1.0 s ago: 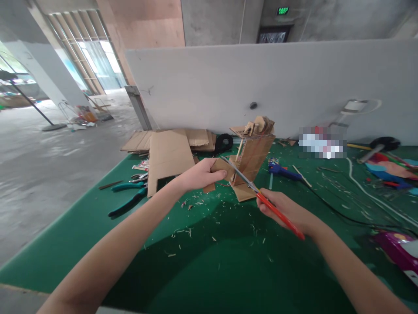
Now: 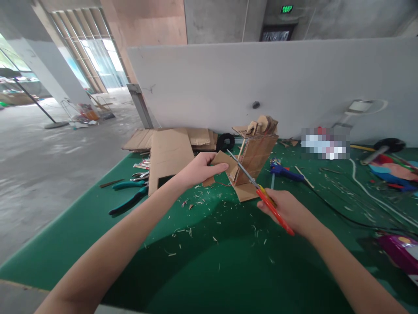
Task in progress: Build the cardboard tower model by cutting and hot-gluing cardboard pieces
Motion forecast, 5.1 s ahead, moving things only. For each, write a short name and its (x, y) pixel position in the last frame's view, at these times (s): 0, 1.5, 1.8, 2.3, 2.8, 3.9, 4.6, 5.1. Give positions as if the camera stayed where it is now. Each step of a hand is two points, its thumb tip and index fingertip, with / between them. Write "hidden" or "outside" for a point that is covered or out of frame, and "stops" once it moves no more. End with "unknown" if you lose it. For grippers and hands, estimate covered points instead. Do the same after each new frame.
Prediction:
red and yellow scissors: (259, 190) (214, 209) stops
small square cardboard piece: (223, 161) (233, 166) (252, 184) (272, 187) (255, 188) (250, 191) (255, 194) (249, 187)
narrow cardboard strip: (208, 181) hidden hidden (220, 217) stops
left hand: (230, 167)/(228, 169) (233, 170)/(229, 179) (251, 198)/(246, 202) (257, 211)/(251, 218) (235, 184)/(233, 177) (248, 176)/(241, 162) (252, 197)/(256, 192) (245, 192)/(255, 186)
right hand: (255, 202)/(267, 207) (235, 185)/(236, 165) (249, 191)/(247, 181) (282, 179)/(280, 190) (261, 192)/(264, 195) (252, 199)/(257, 204) (252, 200)/(254, 202) (273, 184)/(273, 176)

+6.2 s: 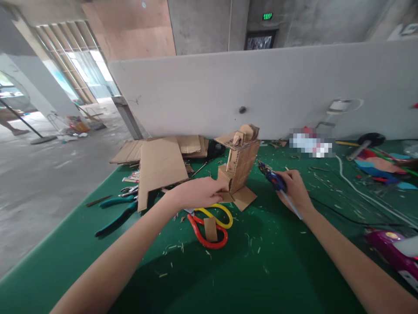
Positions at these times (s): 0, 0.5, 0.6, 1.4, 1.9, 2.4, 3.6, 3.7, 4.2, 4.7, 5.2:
blue hot glue gun: (274, 179) (299, 197) (284, 205) (264, 213) (264, 214) (266, 213) (269, 210) (270, 211) (267, 215) stops
small square cardboard piece: (224, 195) (225, 183) (225, 181) (227, 191) (228, 194) (228, 190) stops
left hand: (222, 197)/(226, 198) (222, 191)/(222, 191) (221, 190)/(220, 190) (225, 195)/(224, 194) (233, 199)/(226, 198) (230, 195)/(224, 195) (228, 190)/(226, 190) stops
right hand: (276, 187)/(273, 175) (279, 200)/(274, 201) (267, 209)/(264, 211) (252, 215)/(252, 216) (252, 217)/(259, 221) (254, 217)/(260, 220) (255, 214)/(264, 216) (256, 214)/(264, 217) (253, 218)/(263, 222) stops

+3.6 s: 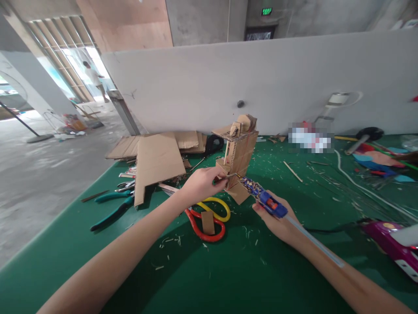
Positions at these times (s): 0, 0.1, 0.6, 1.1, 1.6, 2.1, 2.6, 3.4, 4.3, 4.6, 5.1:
blue hot glue gun: (265, 199) (266, 200) (263, 203) (263, 203) (262, 204) (265, 200) (260, 205) (260, 207) (260, 204) (265, 203) (265, 203)

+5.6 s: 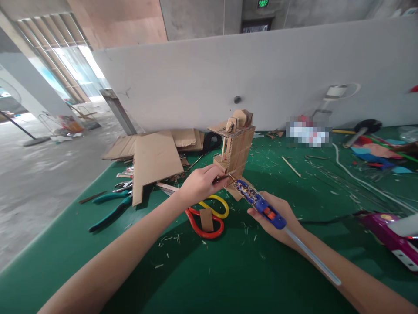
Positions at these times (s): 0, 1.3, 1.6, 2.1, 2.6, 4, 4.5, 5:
blue hot glue gun: (261, 204) (267, 198) (264, 199) (268, 201) (267, 202) (269, 202) (263, 207) (260, 213)

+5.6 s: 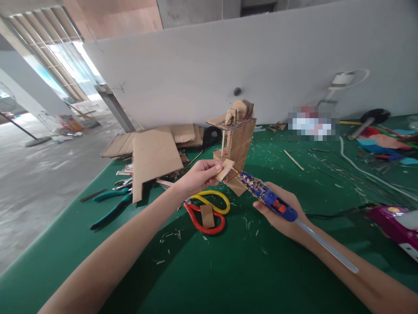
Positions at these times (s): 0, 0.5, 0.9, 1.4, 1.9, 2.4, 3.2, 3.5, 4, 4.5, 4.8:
blue hot glue gun: (268, 197) (271, 195) (267, 198) (268, 199) (267, 201) (270, 199) (264, 205) (261, 208) (265, 203) (261, 208) (260, 209)
right hand: (253, 200)/(259, 198) (254, 199)/(259, 196) (252, 201)/(261, 203) (252, 202)/(262, 204) (251, 204)/(264, 207) (253, 201)/(264, 203) (248, 209)/(260, 209) (247, 211)/(259, 212) (250, 206)/(262, 207) (248, 211)/(260, 211) (248, 211)/(260, 212)

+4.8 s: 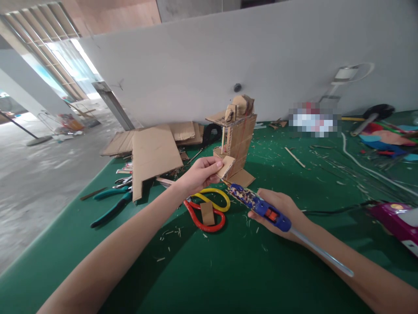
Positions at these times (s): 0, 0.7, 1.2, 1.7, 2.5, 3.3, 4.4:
blue hot glue gun: (261, 207) (271, 199) (296, 154) (280, 164) stops
small square cardboard piece: (226, 167) (223, 165) (215, 155) (219, 157) (236, 172) (258, 166) (237, 181)
left hand: (224, 163)/(222, 170) (222, 162)/(217, 169) (213, 152)/(208, 158) (217, 155)/(210, 159) (242, 168)/(230, 176) (228, 182)/(220, 182) (224, 154)/(227, 157)
right hand: (249, 209)/(261, 209) (256, 203)/(259, 197) (290, 167)/(302, 148) (282, 168)/(289, 156) (243, 190)/(243, 181) (266, 170)/(268, 172) (245, 182)/(244, 181)

